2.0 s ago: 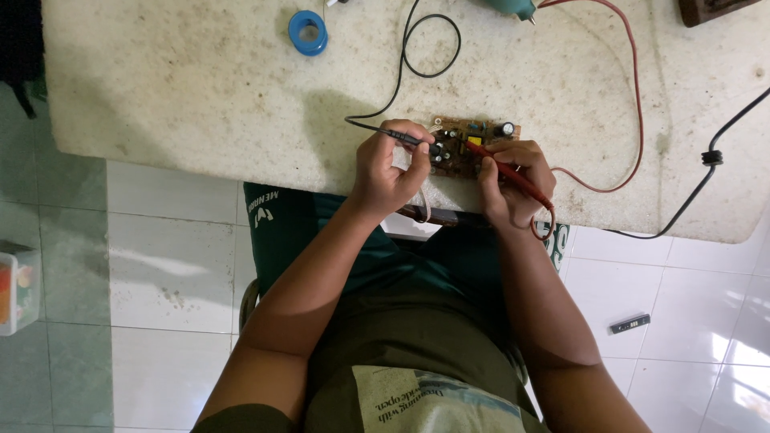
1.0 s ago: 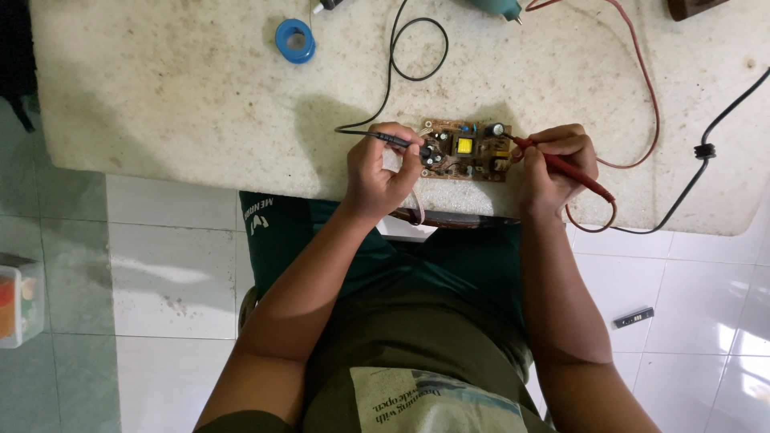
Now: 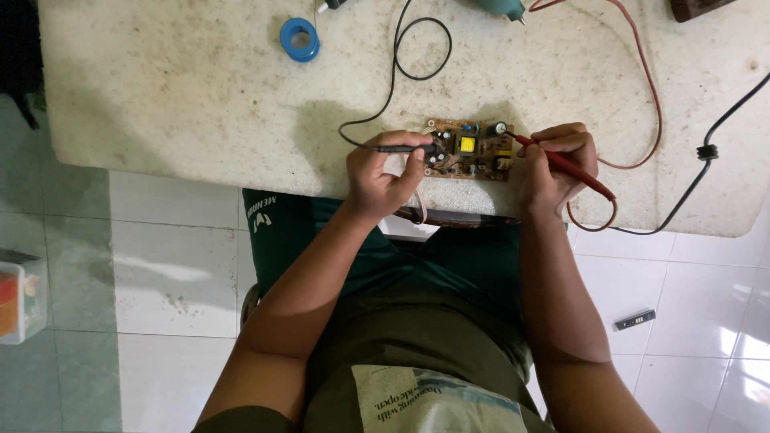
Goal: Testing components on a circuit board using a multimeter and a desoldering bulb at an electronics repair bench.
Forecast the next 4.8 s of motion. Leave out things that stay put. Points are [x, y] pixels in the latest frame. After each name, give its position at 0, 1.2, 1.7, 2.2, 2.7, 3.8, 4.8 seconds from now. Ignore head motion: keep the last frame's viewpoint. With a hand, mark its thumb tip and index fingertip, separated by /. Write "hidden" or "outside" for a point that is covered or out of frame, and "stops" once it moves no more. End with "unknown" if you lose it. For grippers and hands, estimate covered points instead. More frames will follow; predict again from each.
black multimeter probe: [403, 149] [411, 140] [409, 139] [405, 142] [406, 145] [424, 172] [425, 173]
red multimeter probe: [567, 166] [571, 166] [506, 179] [499, 178] stops
left hand: [420, 147]/[422, 143] [427, 138]/[431, 130] [426, 138]/[430, 128] [423, 137]/[426, 133] [423, 140]/[427, 133] [439, 162]/[440, 157] [439, 163]/[438, 158]
right hand: [534, 145]/[546, 154] [541, 142]/[546, 150] [476, 161]/[484, 165] [472, 156]/[478, 163] stops

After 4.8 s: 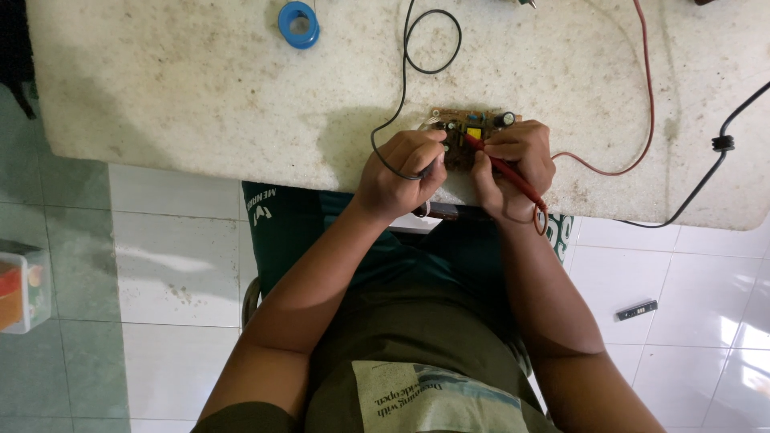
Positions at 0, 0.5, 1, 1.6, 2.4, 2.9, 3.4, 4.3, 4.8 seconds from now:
red multimeter probe: [507, 172] [506, 171] [507, 171] [507, 171] [506, 171] [522, 176] stops

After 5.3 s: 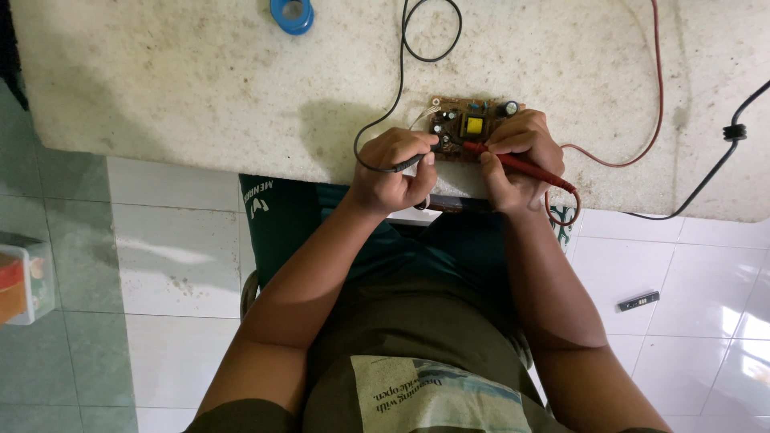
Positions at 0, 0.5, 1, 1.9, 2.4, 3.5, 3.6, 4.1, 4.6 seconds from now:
black multimeter probe: [414, 160] [413, 157] [413, 155] [414, 156] [415, 156] [420, 137] stops
red multimeter probe: [520, 165] [520, 165] [520, 165] [577, 158] [576, 156] [577, 154] [577, 153] [577, 153] [561, 164]
left hand: [429, 153]/[429, 151] [431, 149]/[431, 145] [433, 150]/[432, 146] [435, 151]/[432, 147] [433, 151]/[431, 147] [438, 134]/[439, 126] stops
right hand: [482, 150]/[491, 154] [481, 149]/[491, 155] [482, 149]/[491, 155] [551, 134]/[561, 147] [552, 133]/[559, 145] [550, 132]/[559, 139] [550, 131]/[558, 140] [550, 132]/[559, 140] [531, 135]/[538, 142]

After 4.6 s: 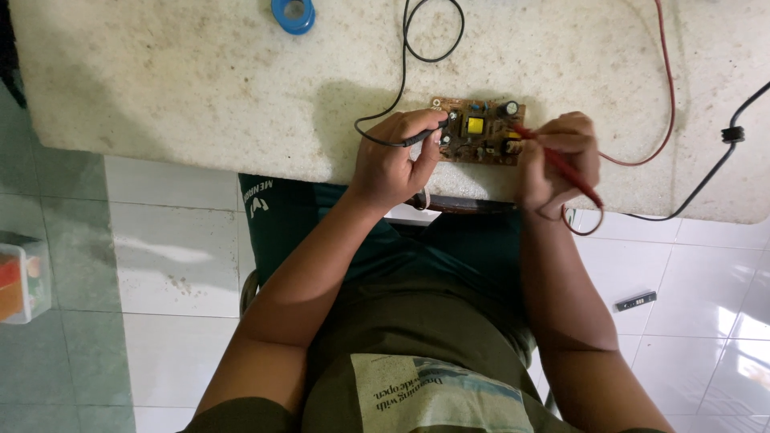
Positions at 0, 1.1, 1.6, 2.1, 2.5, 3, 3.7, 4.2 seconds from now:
black multimeter probe: [421, 136] [417, 142] [422, 147] [422, 148] [422, 148] [421, 146] [409, 142] [406, 143]
red multimeter probe: [561, 165] [509, 167] [509, 167] [509, 166] [510, 165] [512, 188] [509, 183] [509, 183]
left hand: [439, 132]/[442, 124] [436, 134]/[437, 128] [439, 137]/[437, 131] [440, 139]/[438, 133] [438, 139]/[438, 133] [437, 136]/[437, 132] [430, 136]/[432, 128] [424, 135]/[427, 131]
right hand: [531, 136]/[538, 143] [479, 143]/[485, 145] [478, 143]/[485, 145] [479, 142]/[485, 144] [480, 141]/[486, 145] [481, 168]/[487, 171] stops

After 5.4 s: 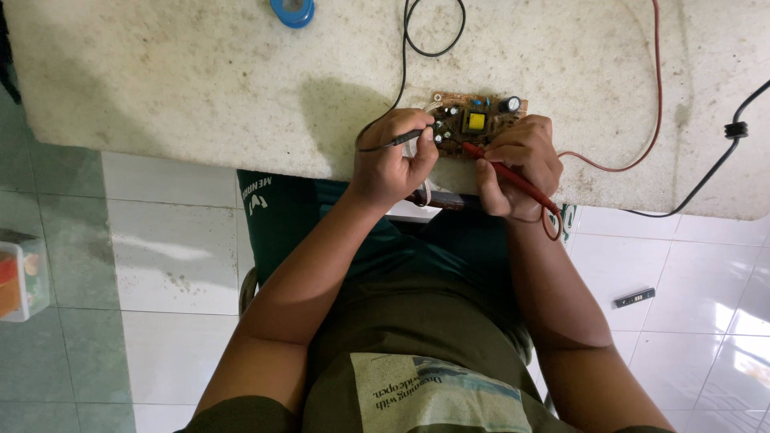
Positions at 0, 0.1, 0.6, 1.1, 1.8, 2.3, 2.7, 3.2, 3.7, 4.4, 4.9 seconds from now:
black multimeter probe: [409, 136] [409, 136] [407, 152] [409, 149] [407, 146] [408, 146] [408, 146] [406, 145] [407, 145] [441, 171] [443, 169]
red multimeter probe: [510, 177] [510, 177] [511, 177] [510, 177] [510, 177] [530, 187] [543, 180] [517, 207] stops
left hand: [428, 131]/[426, 127] [431, 130]/[429, 126] [427, 146]/[427, 142] [429, 144]/[426, 140] [429, 142]/[426, 140] [428, 143]/[426, 139] [429, 141]/[425, 139] [428, 142]/[424, 140] [428, 142]/[424, 140] [457, 169]/[462, 163] [459, 166]/[465, 157]
right hand: [479, 159]/[485, 160] [478, 159]/[485, 160] [481, 159]/[485, 160] [480, 160]/[486, 161] [479, 159]/[486, 160] [507, 167]/[508, 168] [521, 158]/[527, 160] [497, 186]/[500, 195] stops

